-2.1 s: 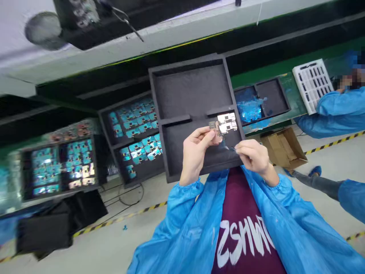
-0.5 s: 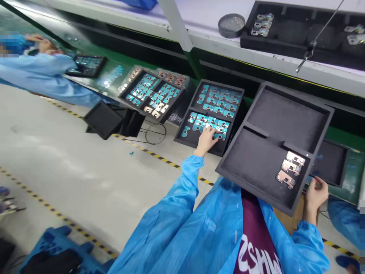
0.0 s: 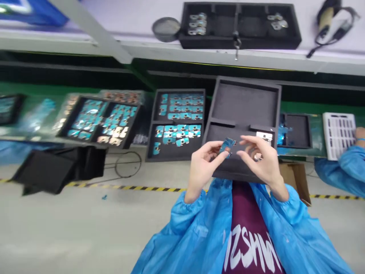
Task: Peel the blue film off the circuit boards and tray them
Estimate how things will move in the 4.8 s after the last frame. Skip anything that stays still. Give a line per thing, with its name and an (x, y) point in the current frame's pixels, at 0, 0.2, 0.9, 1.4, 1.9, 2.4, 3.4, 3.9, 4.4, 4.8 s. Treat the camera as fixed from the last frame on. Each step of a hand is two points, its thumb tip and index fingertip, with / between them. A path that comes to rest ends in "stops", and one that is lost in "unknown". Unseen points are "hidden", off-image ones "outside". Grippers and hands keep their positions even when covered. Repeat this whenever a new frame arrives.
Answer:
small copper circuit board: (228, 146) (242, 150) (257, 151) (260, 167) (262, 169) stops
small copper circuit board: hidden hidden hidden hidden hidden hidden (190, 145) (184, 141) (177, 142) (237, 156)
piece of blue film: hidden hidden (261, 156) (291, 150) (276, 137) hidden hidden hidden hidden hidden
left hand: (228, 153)/(225, 146) (246, 156)/(245, 150) (263, 151)/(260, 147) (261, 163)/(263, 164) (263, 168)/(266, 168) (261, 156)/(265, 150) (251, 154)/(255, 145) (188, 141)/(190, 136) (182, 144)/(180, 143) (240, 162)/(232, 156)
right hand: (239, 154)/(240, 142) (248, 148)/(248, 148) (264, 156)/(262, 152) (296, 149)/(294, 148) (276, 135)/(277, 138) (292, 133)/(289, 131) (269, 142)/(263, 140) (271, 146)/(268, 137) (283, 160)/(279, 151) (249, 165)/(249, 154)

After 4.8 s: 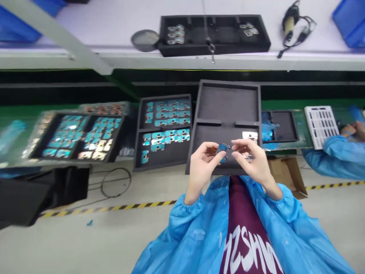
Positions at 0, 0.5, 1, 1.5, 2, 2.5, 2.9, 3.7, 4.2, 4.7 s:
small copper circuit board: (224, 150) (251, 156) (251, 153) (251, 154) (243, 145) (236, 134) stops
small copper circuit board: hidden hidden hidden hidden hidden hidden hidden (180, 139) (210, 141) (240, 152)
piece of blue film: hidden hidden hidden (252, 155) (247, 152) (275, 144) (264, 134) hidden hidden hidden
left hand: (225, 153)/(218, 150) (252, 156)/(250, 155) (252, 153)/(251, 152) (253, 154)/(252, 149) (243, 143)/(240, 140) (235, 132)/(239, 132) (233, 138)/(238, 132) (181, 138)/(187, 134) (206, 140)/(202, 138) (242, 147)/(242, 150)
right hand: (233, 154)/(232, 145) (253, 154)/(251, 152) (256, 147)/(253, 151) (257, 148)/(252, 147) (256, 164)/(250, 165) (281, 139)/(280, 140) (267, 135)/(267, 135) (275, 147)/(279, 146) (257, 147)/(255, 138) (248, 145)/(243, 145)

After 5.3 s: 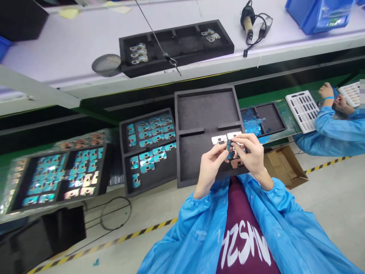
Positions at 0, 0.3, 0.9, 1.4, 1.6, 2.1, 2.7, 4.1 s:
small copper circuit board: (230, 149) (230, 149) (221, 149) stops
small copper circuit board: hidden hidden hidden hidden hidden (167, 150) (160, 147) (222, 142)
piece of blue film: (230, 149) (230, 149) (261, 136) (252, 128) (250, 129) hidden hidden hidden
left hand: (230, 151)/(230, 143) (230, 151)/(229, 143) (219, 148)/(221, 147) (214, 154)/(220, 147) (161, 158)/(159, 152) (169, 148)/(174, 142) (159, 144)/(155, 143) (219, 141)/(219, 139)
right hand: (234, 143)/(230, 142) (236, 147)/(229, 147) (264, 133)/(264, 134) (253, 122)/(254, 127) (252, 123)/(255, 127) (264, 146)/(267, 145) (266, 138)/(268, 134) (230, 150)/(225, 151)

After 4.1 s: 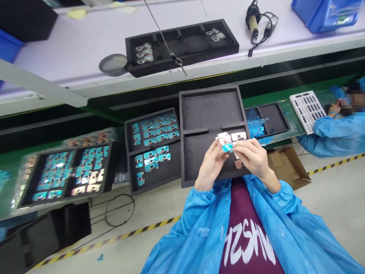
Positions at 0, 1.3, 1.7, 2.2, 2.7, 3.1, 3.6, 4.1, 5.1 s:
small copper circuit board: (226, 142) (226, 159) stops
small copper circuit board: hidden hidden (160, 155) (157, 153) (232, 149) (231, 151) (233, 154) (225, 150) (214, 148)
piece of blue film: (228, 148) (256, 129) hidden hidden hidden hidden hidden hidden hidden
piece of blue film: hidden hidden hidden hidden hidden hidden (233, 155) (228, 154) (260, 133)
left hand: (224, 142)/(224, 139) (197, 159)/(202, 155) (165, 160)/(170, 153) (163, 149)/(161, 147) (233, 150)/(233, 143) (232, 148)/(231, 148) (232, 152)/(234, 147) (222, 145)/(224, 142) (218, 150)/(211, 145)
right hand: (235, 150)/(230, 151) (257, 129)/(258, 129) (263, 147)/(265, 149) (277, 148)/(278, 146) (234, 143)/(234, 144) (236, 145)/(234, 148) (238, 146)/(234, 147) (239, 163)/(234, 164) (262, 129)/(262, 131)

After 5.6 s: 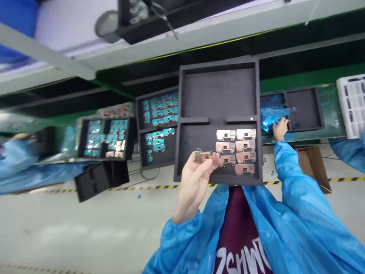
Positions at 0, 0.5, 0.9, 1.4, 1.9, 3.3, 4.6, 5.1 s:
small copper circuit board: (208, 158) (217, 167) (218, 170) (216, 168) (218, 165) (218, 163) (218, 168) (226, 170)
left hand: (213, 159)/(206, 157) (227, 168)/(215, 163) (227, 170)/(214, 164) (223, 166)/(213, 165) (221, 165)/(210, 159) (227, 160)/(222, 159) (230, 164)/(229, 157) (235, 169)/(238, 166)
right hand: (276, 122)/(277, 119) (234, 170)/(225, 160) (234, 172)/(225, 168) (228, 164)/(232, 166) (231, 158)/(238, 159) (232, 161)/(234, 163) (238, 163)/(227, 161) (241, 165)/(239, 166)

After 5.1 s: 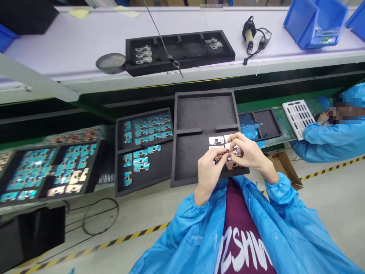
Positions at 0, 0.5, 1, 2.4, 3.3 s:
small copper circuit board: (222, 156) (222, 153) (197, 165) (219, 167) (214, 167)
left hand: (228, 154)/(231, 151) (228, 152)/(227, 149) (206, 162)/(197, 156) (217, 162)/(222, 165) (139, 149)/(147, 141)
right hand: (232, 153)/(231, 152) (229, 149)/(229, 147) (219, 160)/(214, 158) (231, 154)/(226, 153) (232, 153)/(226, 151)

